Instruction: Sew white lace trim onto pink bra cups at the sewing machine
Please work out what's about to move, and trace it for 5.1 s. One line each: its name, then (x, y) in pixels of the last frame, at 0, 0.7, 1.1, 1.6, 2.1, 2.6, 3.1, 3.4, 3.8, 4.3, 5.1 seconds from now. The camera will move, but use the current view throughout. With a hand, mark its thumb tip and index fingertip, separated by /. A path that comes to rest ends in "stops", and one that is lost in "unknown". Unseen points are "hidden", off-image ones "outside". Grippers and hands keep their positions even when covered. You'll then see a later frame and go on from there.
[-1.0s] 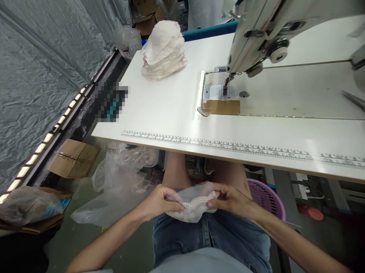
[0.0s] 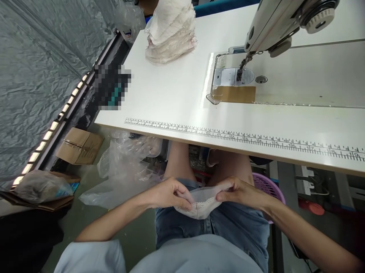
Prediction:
left hand: (194, 211)/(196, 206) (196, 212)/(195, 207) (194, 211)/(195, 206) (199, 209)/(199, 206) (194, 208)/(193, 206) (194, 208)/(197, 200) (194, 206)/(195, 198) (203, 212)/(202, 204) (200, 209)/(200, 204) (197, 204)/(200, 191) (200, 205)/(198, 200)
right hand: (216, 199)/(208, 200) (204, 210)/(207, 212) (207, 211)/(209, 212) (207, 211)/(210, 212) (213, 208)/(209, 211) (216, 200)/(213, 204) (211, 209)/(209, 210) (209, 211)/(207, 214) (213, 206)/(213, 210) (206, 205)/(212, 207) (207, 204)/(212, 208)

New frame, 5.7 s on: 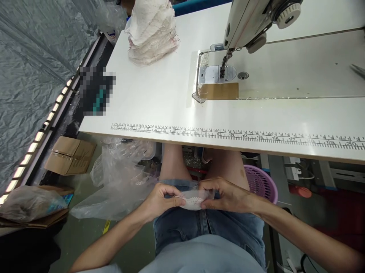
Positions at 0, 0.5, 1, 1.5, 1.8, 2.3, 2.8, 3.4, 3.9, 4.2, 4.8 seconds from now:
white lace cup piece: (193, 199) (191, 202) (192, 200) (193, 202) (194, 203) (195, 205) (231, 164) (237, 109) (223, 120) (221, 118) (224, 117)
left hand: (189, 201)/(186, 202) (183, 203)/(181, 201) (193, 208)/(189, 206) (187, 205)/(184, 205) (186, 208)/(184, 206) (189, 197)/(183, 198) (275, 138)/(259, 142) (214, 126)/(216, 129) (213, 141)/(218, 145) stops
right hand: (200, 207)/(204, 206) (198, 210)/(203, 208) (197, 206)/(201, 207) (206, 212)/(205, 206) (206, 209)/(208, 209) (213, 195)/(219, 206) outside (257, 131)/(260, 138) (235, 126)/(233, 134) (236, 122)/(239, 134) (238, 125)/(236, 137)

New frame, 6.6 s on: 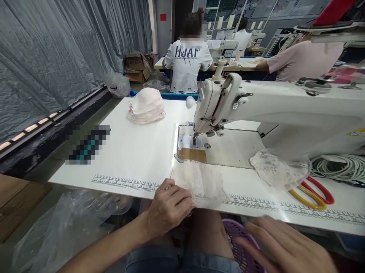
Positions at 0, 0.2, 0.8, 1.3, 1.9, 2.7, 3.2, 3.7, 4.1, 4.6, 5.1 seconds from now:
white lace cup piece: (200, 183) (196, 180) (199, 180) (199, 179) (200, 176) (194, 161) (193, 139) (191, 137) (193, 138) (193, 138) (192, 135)
left hand: (192, 200)/(190, 203) (189, 197)/(191, 202) (188, 194)/(190, 198) (186, 195)/(191, 193) (190, 199)/(194, 195) (193, 197)/(196, 170) (194, 161)/(196, 146) (193, 150)/(196, 143) (188, 143)/(187, 148) (186, 143)/(188, 148) (184, 139)/(189, 139)

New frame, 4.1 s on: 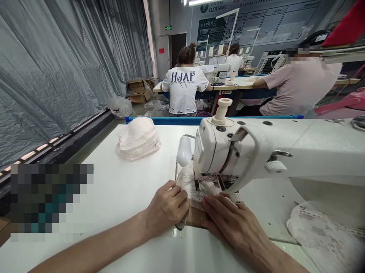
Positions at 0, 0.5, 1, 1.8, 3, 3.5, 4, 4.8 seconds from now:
white lace cup piece: (193, 187) (193, 186) (190, 180) outside outside hidden hidden hidden
white lace cup piece: (330, 237) (330, 237) (330, 237) (330, 237) (330, 237) (286, 229) outside outside
left hand: (185, 196)/(185, 203) (182, 197)/(186, 202) (180, 187)/(187, 186) unknown
right hand: (207, 214)/(202, 204) (209, 209)/(202, 204) (208, 206)/(204, 185) outside unknown

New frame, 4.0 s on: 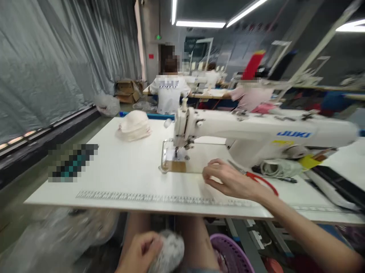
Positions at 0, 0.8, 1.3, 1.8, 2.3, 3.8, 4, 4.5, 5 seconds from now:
white lace cup piece: (169, 252) outside outside outside outside outside outside outside outside
left hand: (169, 241)/(166, 253) (161, 257)/(173, 258) (164, 259)/(171, 265) (160, 272)/outside (148, 272)/outside outside outside outside outside
right hand: (207, 182)/(207, 186) (165, 249)/(169, 255) (165, 254)/(170, 256) (169, 265)/(169, 268) outside/(158, 258) outside outside outside outside

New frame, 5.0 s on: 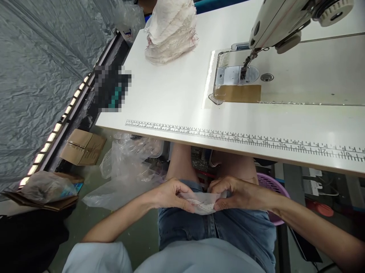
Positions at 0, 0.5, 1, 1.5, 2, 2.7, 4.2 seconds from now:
white lace cup piece: (204, 203) (208, 201) (206, 200) (207, 200) (208, 204) (212, 203) (211, 202)
left hand: (198, 215)/(202, 205) (201, 211)/(207, 199) (200, 207)/(203, 198) (201, 207)/(201, 198) (206, 210)/(208, 202) (207, 209)/(204, 204) (211, 210)/(208, 204)
right hand: (214, 208)/(212, 212) (214, 207)/(215, 211) (223, 204)/(221, 207) (222, 208)/(220, 207) (217, 210)/(218, 214) (221, 211)/(221, 214) (220, 209)/(221, 213)

